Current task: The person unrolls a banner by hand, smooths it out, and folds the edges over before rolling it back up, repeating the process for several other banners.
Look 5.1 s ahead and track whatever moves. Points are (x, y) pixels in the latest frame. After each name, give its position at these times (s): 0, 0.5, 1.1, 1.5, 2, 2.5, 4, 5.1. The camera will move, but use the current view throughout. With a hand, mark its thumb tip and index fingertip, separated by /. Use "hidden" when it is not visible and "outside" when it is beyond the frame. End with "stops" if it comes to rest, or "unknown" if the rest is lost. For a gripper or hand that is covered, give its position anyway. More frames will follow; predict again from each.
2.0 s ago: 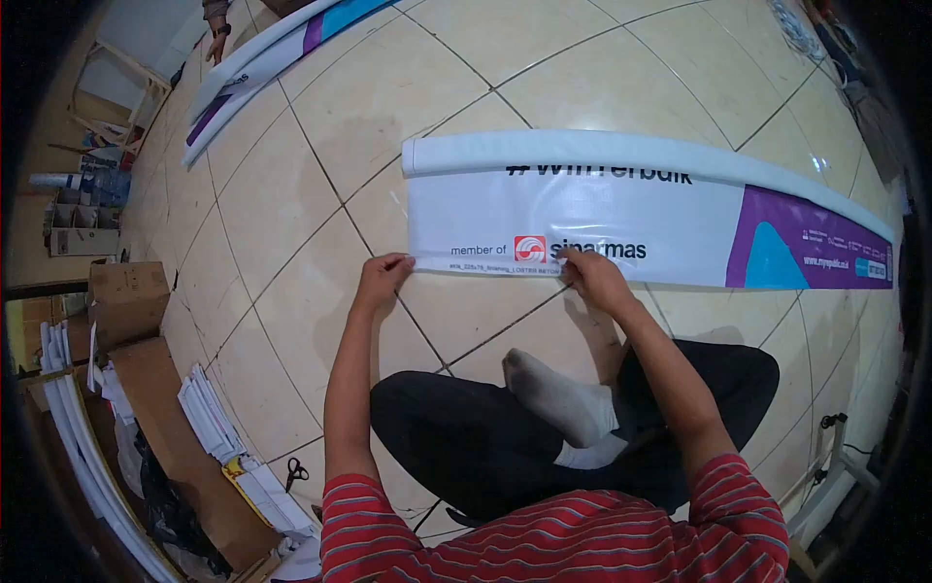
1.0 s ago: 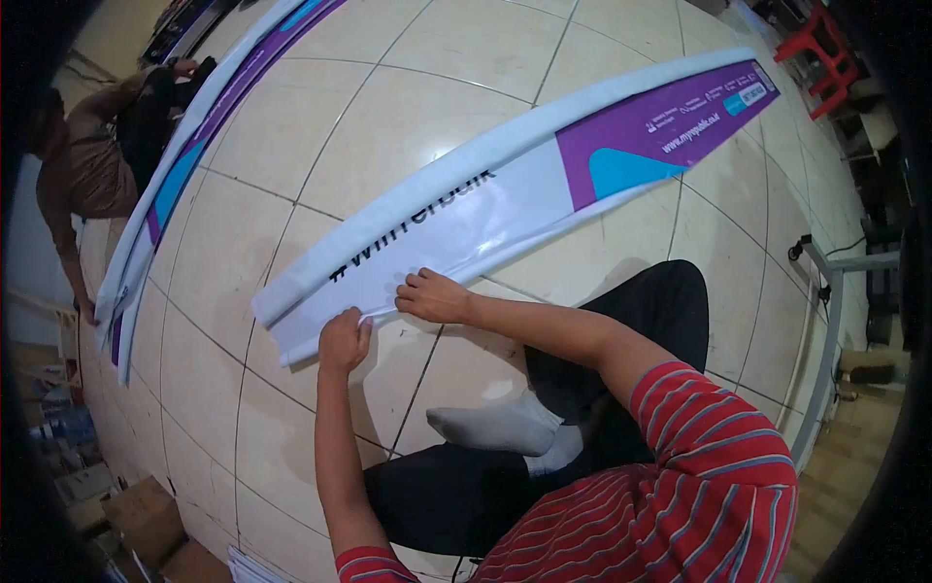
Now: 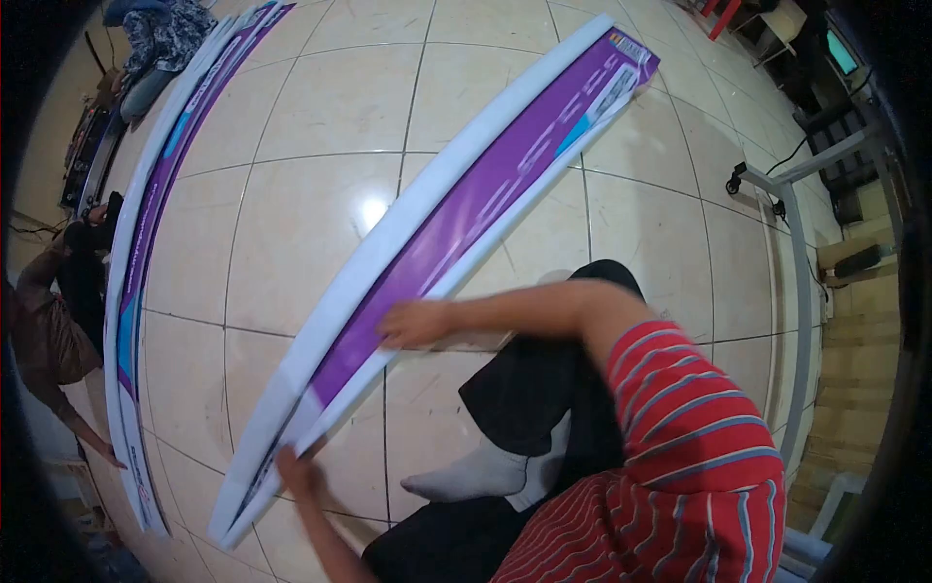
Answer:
purple and white banner printed LOSTER BETON MINIMALIS: (437, 240) (386, 300) (372, 351) (380, 349) (316, 399) (350, 385) (340, 348) (352, 380)
left hand: (301, 455)/(291, 448) (354, 429)/(346, 412) (354, 456)/(332, 431) (439, 355)/(431, 337) (411, 325)/(385, 312) (367, 428)/(353, 413) (284, 500)/(276, 486) (339, 457)/(317, 433)
right hand: (399, 350)/(383, 342) (422, 352)/(410, 343) (588, 168)/(582, 165) (580, 153)/(577, 149) (476, 252)/(455, 246) (479, 213)/(450, 195) (520, 204)/(505, 206) (400, 355)/(373, 358)

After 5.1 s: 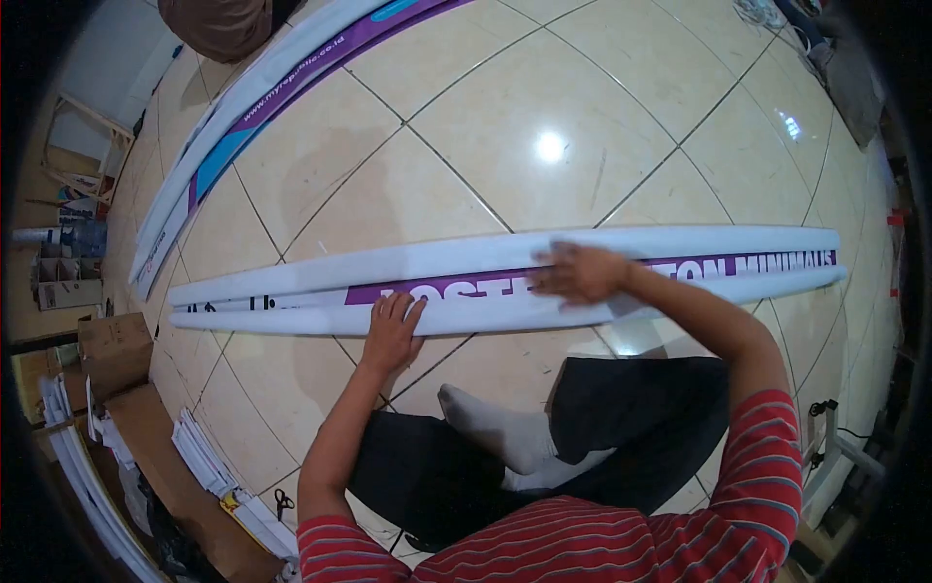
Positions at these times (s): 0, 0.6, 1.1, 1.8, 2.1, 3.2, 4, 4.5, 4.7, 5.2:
purple and white banner printed LOSTER BETON MINIMALIS: (502, 287) (512, 232) (609, 217) (594, 212) (599, 191) (574, 217) (549, 206) (551, 182) (569, 183) (668, 183)
left hand: (418, 333)/(423, 299) (413, 334)/(414, 298) (368, 309)/(373, 271) (357, 282)/(364, 244) (412, 283)/(419, 234) (324, 281)/(319, 248) (387, 289)/(389, 255) (390, 237)/(388, 201) (342, 242)/(318, 217) (271, 259)/(270, 252)
right hand: (563, 306)/(537, 287) (561, 305)/(537, 265) (665, 268)/(651, 252) (617, 225)/(600, 206) (587, 178)/(571, 153) (654, 229)/(651, 208) (754, 249)/(752, 217) (675, 211)/(662, 175) (704, 220)/(703, 180) (738, 228)/(737, 186)

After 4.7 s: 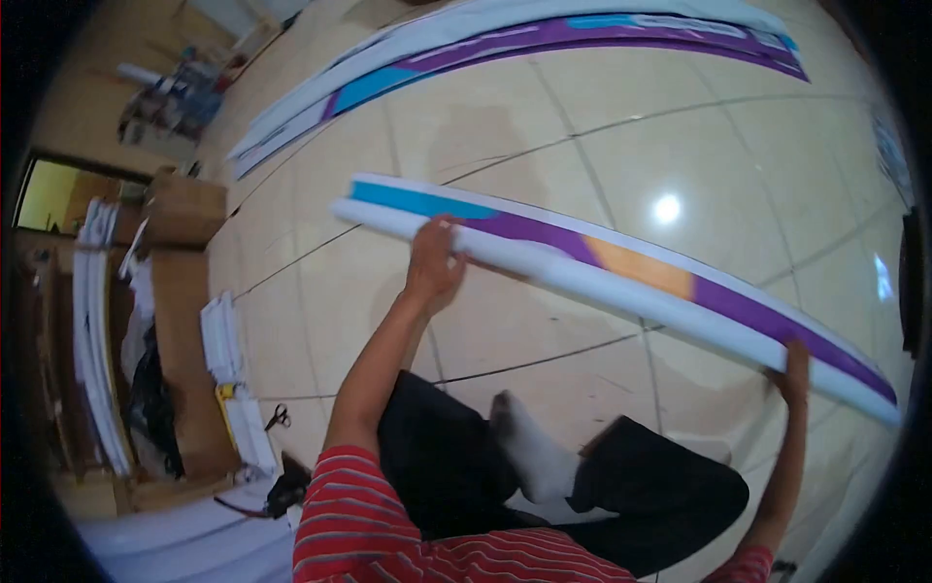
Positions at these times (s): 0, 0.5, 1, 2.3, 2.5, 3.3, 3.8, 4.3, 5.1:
purple and white banner printed LOSTER BETON MINIMALIS: (684, 299) (753, 339) (705, 318) (632, 305) (613, 290) (640, 192) (666, 160) (807, 122) (848, 142)
left hand: (467, 253)/(455, 220) (381, 223)/(383, 214) (601, 337)/(625, 294) (477, 303)/(484, 263) (454, 289)/(457, 251) (459, 273)/(451, 241) (427, 351)/(418, 319) (756, 242)/(741, 213) (583, 374)/(579, 348)
right hand: (769, 373)/(787, 339) (792, 393)/(810, 356) (700, 345)/(706, 319) (822, 382)/(835, 402) (815, 337)/(835, 358) (696, 185)/(736, 184) (708, 160)/(739, 154) (712, 302)/(746, 298) (753, 354)/(774, 330)

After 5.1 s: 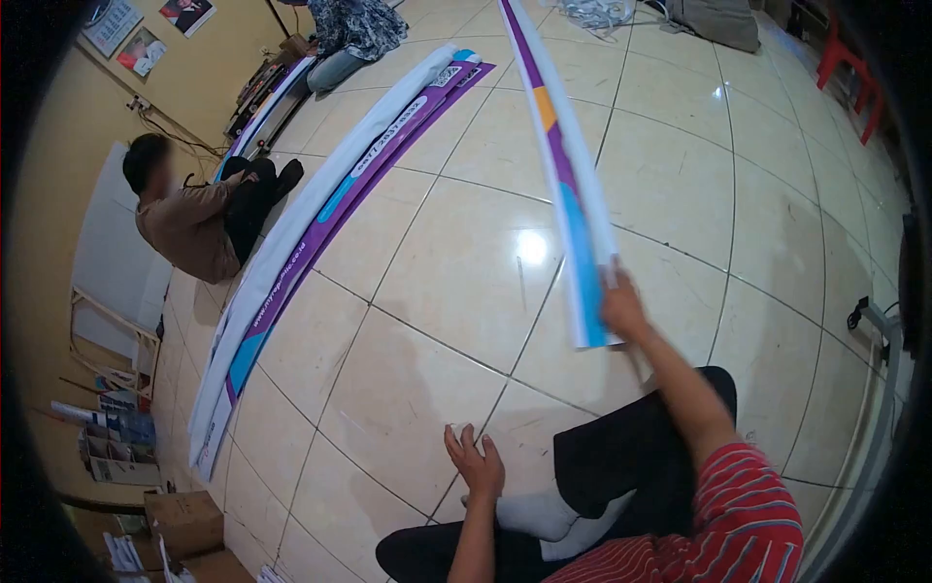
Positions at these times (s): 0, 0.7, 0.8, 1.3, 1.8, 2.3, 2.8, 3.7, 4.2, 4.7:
purple and white banner printed LOSTER BETON MINIMALIS: (542, 76) (611, 102) (607, 102) (508, 57) (459, 4) stops
purple and white banner printed KIOS DURIAN: (313, 211) (313, 211) (313, 211) (313, 211) (313, 211) (298, 244) (323, 301) (533, 343) (521, 331) (526, 309)
left hand: (487, 440)/(470, 428) (493, 432)/(473, 416) (481, 416)/(462, 401) (448, 288)/(428, 268) (439, 286)/(425, 272) (430, 288)/(416, 274) (435, 299)/(421, 289) (413, 425)/(367, 430) (410, 429)/(362, 432) (438, 446)/(402, 424)
right hand: (607, 299)/(604, 267) (726, 387)/(730, 361) (721, 391)/(721, 365) (639, 260)/(616, 231) (373, 196)/(359, 188) (350, 202)/(341, 199) (395, 270)/(395, 264) (583, 303)/(564, 295) (517, 272)/(513, 271) (526, 260)/(505, 256)

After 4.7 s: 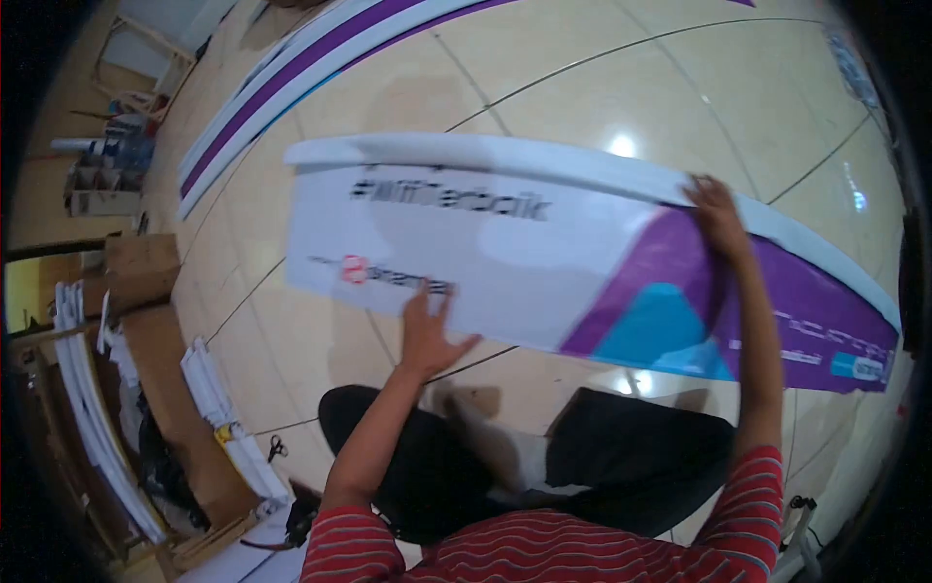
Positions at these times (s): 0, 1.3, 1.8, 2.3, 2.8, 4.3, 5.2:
purple and white banner printed KIOS DURIAN: (684, 277) (748, 322) (750, 312) (753, 290) (760, 269) (681, 289) (664, 307)
left hand: (475, 336)/(449, 286) (367, 268)/(375, 270) (375, 239)/(373, 243) (545, 278)/(549, 266) (520, 238)/(520, 228) (460, 301)/(468, 292) (673, 404)/(701, 376)
right hand: (699, 210)/(684, 186) (607, 356)/(606, 344) (593, 353)/(593, 336) (569, 279)/(590, 261) (591, 298)/(593, 264) (774, 418)/(783, 412) (827, 397)/(833, 394)

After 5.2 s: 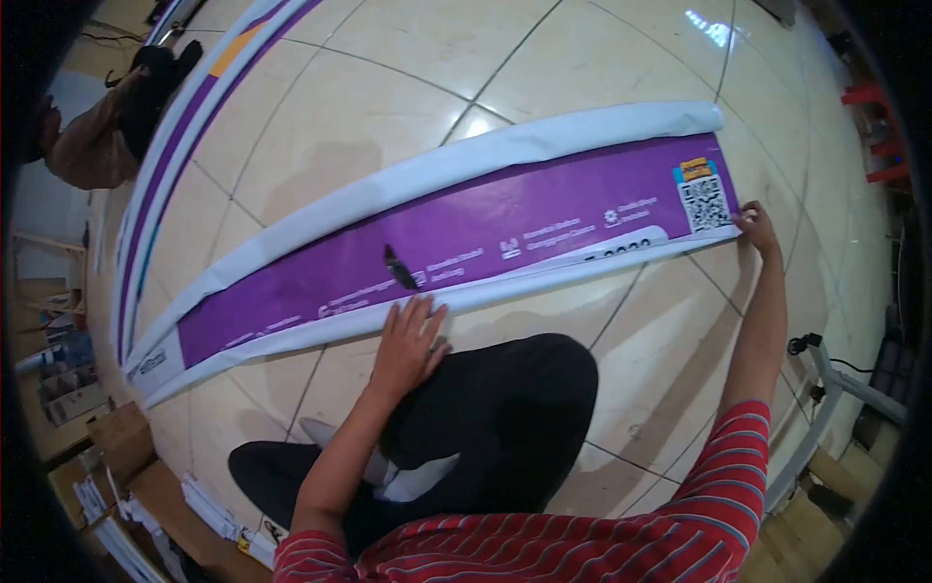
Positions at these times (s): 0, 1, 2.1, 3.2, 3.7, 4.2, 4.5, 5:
purple and white banner printed KIOS DURIAN: (357, 270) (298, 285) (338, 268) (334, 273) (311, 304) (298, 306) (301, 301) (305, 241)
small black scrap: (399, 268) (399, 268) (364, 121) hidden hidden hidden hidden hidden
left hand: (442, 345)/(440, 305) (391, 319)/(387, 298) (283, 360)/(278, 334) (230, 391)/(226, 377) (245, 400)/(239, 369) (230, 378)/(224, 353) (245, 373)/(235, 342) (246, 364)/(240, 340)
right hand: (733, 218)/(742, 210) (637, 212)/(630, 179) (478, 145)/(473, 134) (584, 283)/(562, 258) (485, 306)/(461, 273) (466, 284)/(440, 256) (396, 282)/(377, 270) (283, 223)/(292, 207)

